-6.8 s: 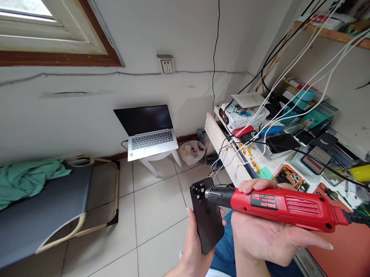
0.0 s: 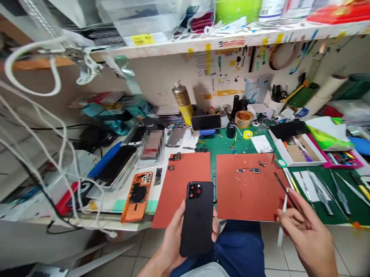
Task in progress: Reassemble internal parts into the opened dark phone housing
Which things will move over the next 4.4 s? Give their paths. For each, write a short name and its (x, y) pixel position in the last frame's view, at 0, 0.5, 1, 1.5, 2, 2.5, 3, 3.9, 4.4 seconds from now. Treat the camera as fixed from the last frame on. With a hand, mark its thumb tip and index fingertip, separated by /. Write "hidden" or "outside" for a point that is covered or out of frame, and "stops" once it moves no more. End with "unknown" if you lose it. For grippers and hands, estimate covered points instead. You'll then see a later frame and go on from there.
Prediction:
dark phone housing: (197, 219) (184, 213) (176, 214) stops
silver tweezers: (283, 217) (251, 245) (212, 237) (209, 237) (208, 234) (202, 235) (204, 245) (206, 247) (207, 242)
left hand: (190, 199)/(217, 215) (188, 224)/(178, 196) (181, 229)/(178, 197) (175, 234)/(188, 200) (174, 230)/(181, 196) (174, 229)/(181, 196) (174, 227)/(184, 197) stops
right hand: (280, 210)/(284, 194) (243, 245)/(239, 236) (207, 230)/(198, 225) (203, 232)/(194, 230) (201, 230)/(192, 227) (198, 230)/(185, 229) (201, 240)/(190, 234) (203, 240)/(194, 238) (203, 233)/(193, 232)

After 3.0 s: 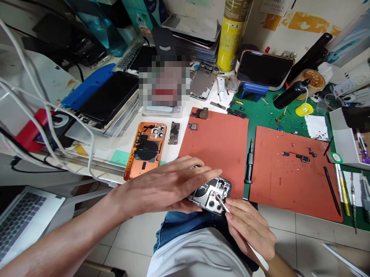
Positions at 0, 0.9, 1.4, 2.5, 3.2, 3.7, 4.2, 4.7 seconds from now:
silver tweezers: (242, 230) (237, 228) (246, 228) (236, 228) (234, 226) (235, 226) (244, 230) (243, 230)

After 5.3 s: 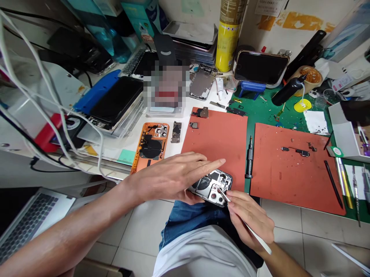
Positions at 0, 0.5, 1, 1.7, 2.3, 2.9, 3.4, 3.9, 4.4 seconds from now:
silver tweezers: (245, 221) (243, 219) (237, 210) (235, 216) (259, 207) (267, 216) (256, 199) (254, 198) (262, 214)
right hand: (232, 208)/(227, 205) (230, 206)/(227, 201) (225, 210)/(222, 206) (227, 209)/(222, 207) (244, 201)/(243, 195) (266, 206)/(250, 212) (245, 194)/(240, 191) (243, 193)/(239, 191) (244, 203)/(243, 198)

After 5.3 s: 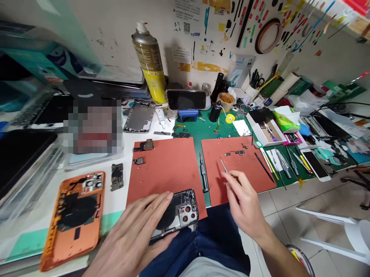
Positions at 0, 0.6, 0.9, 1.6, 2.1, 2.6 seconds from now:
silver tweezers: (229, 175) (215, 170) stops
black dispenser bottle: (215, 112) (215, 112) (215, 112) (218, 185) (209, 204) (204, 205)
right hand: (229, 189)/(219, 174) (250, 166)/(242, 169) (220, 126)/(229, 115) (221, 195)/(212, 172) (215, 211)/(204, 195) (211, 211)/(202, 194)

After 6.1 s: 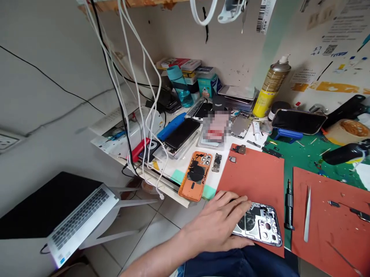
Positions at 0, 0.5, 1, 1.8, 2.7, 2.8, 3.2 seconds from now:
left hand: (257, 252)/(252, 204) (251, 229)/(254, 203) (247, 227)/(254, 204) stops

